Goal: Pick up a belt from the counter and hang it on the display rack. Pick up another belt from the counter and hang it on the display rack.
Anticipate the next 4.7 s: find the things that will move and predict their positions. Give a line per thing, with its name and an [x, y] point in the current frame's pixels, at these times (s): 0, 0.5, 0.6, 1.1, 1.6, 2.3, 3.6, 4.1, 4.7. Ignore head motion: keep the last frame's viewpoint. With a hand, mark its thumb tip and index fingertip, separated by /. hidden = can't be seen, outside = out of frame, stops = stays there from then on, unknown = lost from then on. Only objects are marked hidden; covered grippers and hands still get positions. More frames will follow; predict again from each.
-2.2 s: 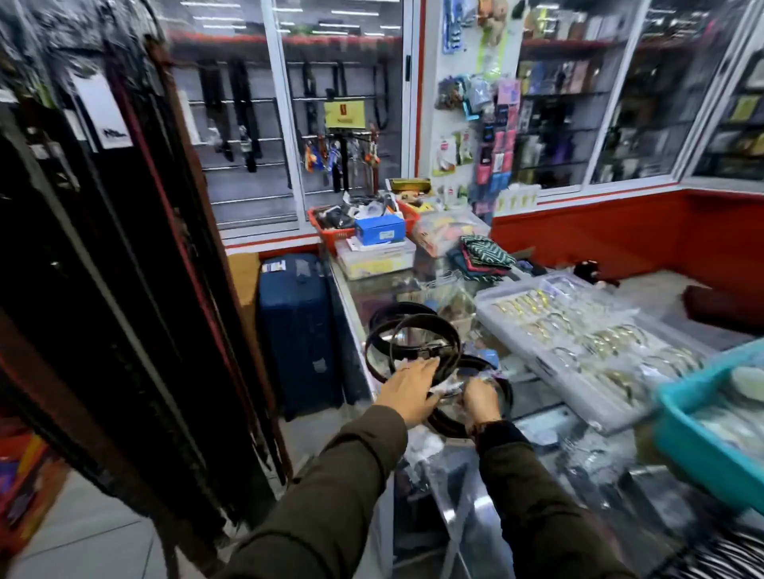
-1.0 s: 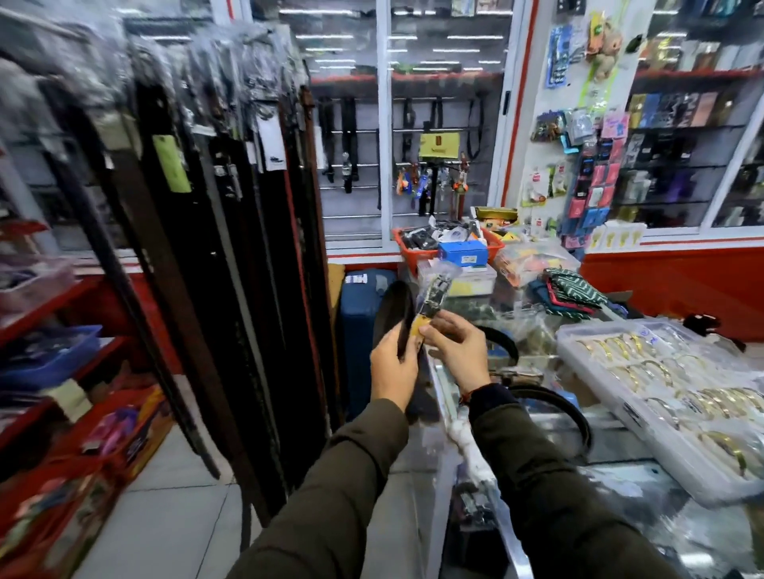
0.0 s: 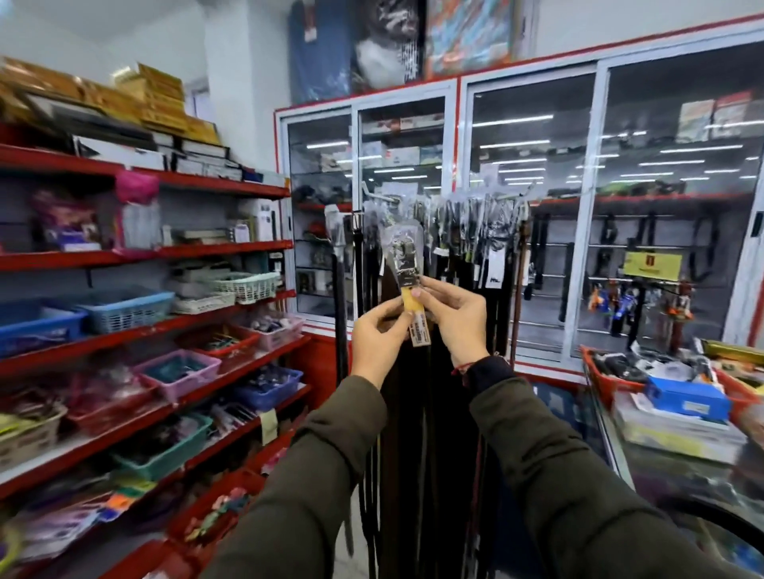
dark belt with yellow tag: [414, 394] [359, 342] [357, 341] [368, 350] [380, 367] stops
dark belt with yellow tag: [710, 525] [710, 525] [710, 525] [710, 525] [710, 525] outside [637, 511] [462, 437] [363, 353]
left hand: [409, 312]/[406, 301] [358, 226]/[358, 233] [360, 223]/[362, 232] [367, 264]/[365, 248] [441, 400]/[439, 369] outside [616, 475]/[615, 455] [465, 337]/[461, 330] [358, 221]/[360, 229]
right hand: [416, 297]/[422, 284] [375, 216]/[374, 221] [376, 217]/[374, 223] [390, 254]/[388, 245] [468, 393]/[480, 362] outside [630, 477]/[639, 455] [480, 336]/[482, 323] [372, 227]/[378, 224]

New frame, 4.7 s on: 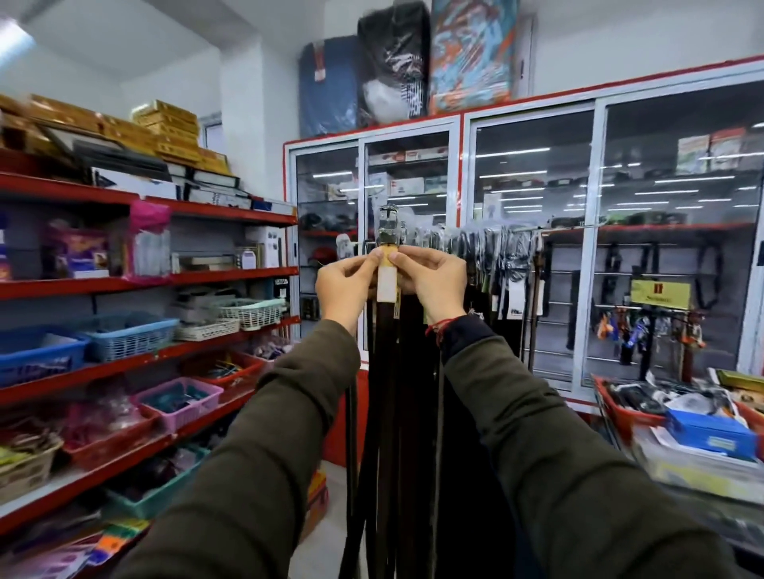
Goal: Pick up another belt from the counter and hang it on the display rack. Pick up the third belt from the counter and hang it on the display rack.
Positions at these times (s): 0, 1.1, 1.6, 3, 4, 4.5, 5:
black belt with wrapped buckle: outside outside outside [692, 530] [554, 377] [562, 382] [556, 382]
left hand: [379, 253]/[380, 261] [477, 418]/[462, 377] [641, 544]/[626, 496] [668, 509]/[661, 491] [547, 273]/[542, 275] [545, 280]/[539, 285] [537, 287]/[530, 291]
right hand: [393, 259]/[399, 256] [498, 407]/[505, 377] [695, 570]/[754, 571] [690, 508]/[702, 490] [566, 282]/[560, 276] [563, 280]/[555, 282] [556, 282]/[551, 282]

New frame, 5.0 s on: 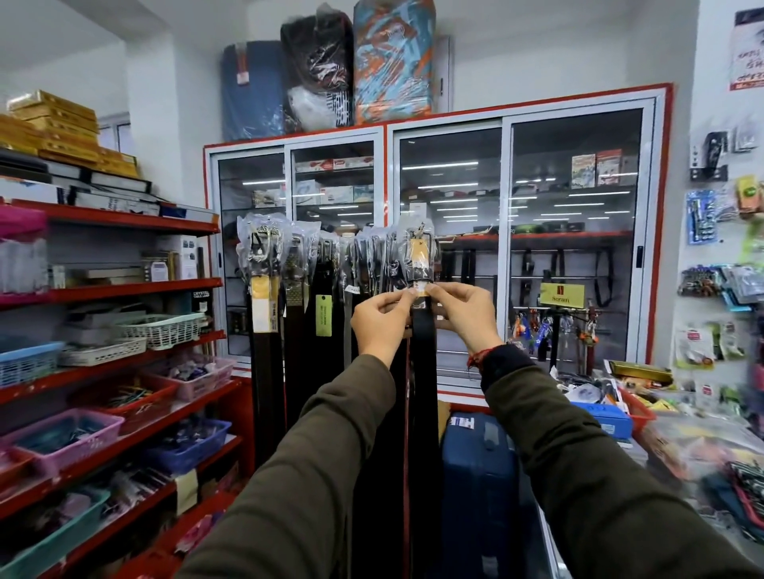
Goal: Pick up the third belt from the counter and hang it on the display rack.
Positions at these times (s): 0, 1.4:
black belt with wrapped buckle: [423, 388] [394, 351]
left hand: [412, 292]/[409, 296] [253, 282]/[239, 239]
right hand: [429, 287]/[429, 287] [291, 286]/[295, 245]

